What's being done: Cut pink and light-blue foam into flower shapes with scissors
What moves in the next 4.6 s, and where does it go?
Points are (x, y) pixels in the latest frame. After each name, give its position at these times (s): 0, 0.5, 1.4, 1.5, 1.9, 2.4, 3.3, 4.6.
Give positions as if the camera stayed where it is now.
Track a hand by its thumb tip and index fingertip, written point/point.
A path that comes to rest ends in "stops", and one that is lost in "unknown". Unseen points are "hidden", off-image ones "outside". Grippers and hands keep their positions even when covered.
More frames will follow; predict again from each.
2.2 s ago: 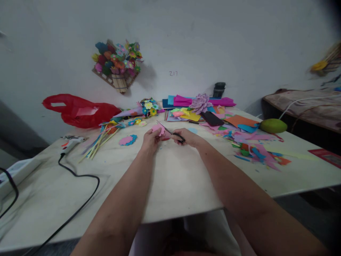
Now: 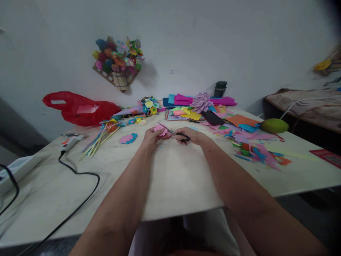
pink foam flower cutout: (161, 130) (161, 130) (161, 129) (161, 129) (163, 130) (164, 131) (165, 132) (167, 134)

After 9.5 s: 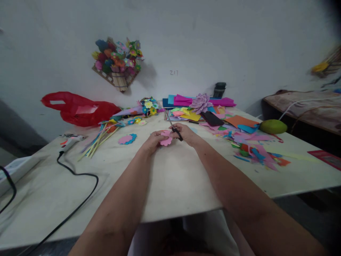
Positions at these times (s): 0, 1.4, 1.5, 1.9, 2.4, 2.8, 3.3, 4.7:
pink foam flower cutout: (166, 137) (157, 126) stops
left hand: (170, 138)/(171, 135) (159, 127)/(158, 127) stops
right hand: (169, 136)/(170, 129) (168, 133)/(171, 139) stops

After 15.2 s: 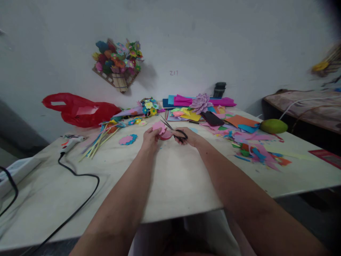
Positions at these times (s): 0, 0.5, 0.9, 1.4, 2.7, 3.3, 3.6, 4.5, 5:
left hand: (163, 128)/(158, 128) (168, 132)/(164, 130) (166, 128)/(162, 130) (163, 128)/(161, 128) (163, 128)/(161, 127) (162, 127)/(160, 127) (162, 127)/(160, 127) (164, 128)/(161, 128) (166, 130)/(163, 131)

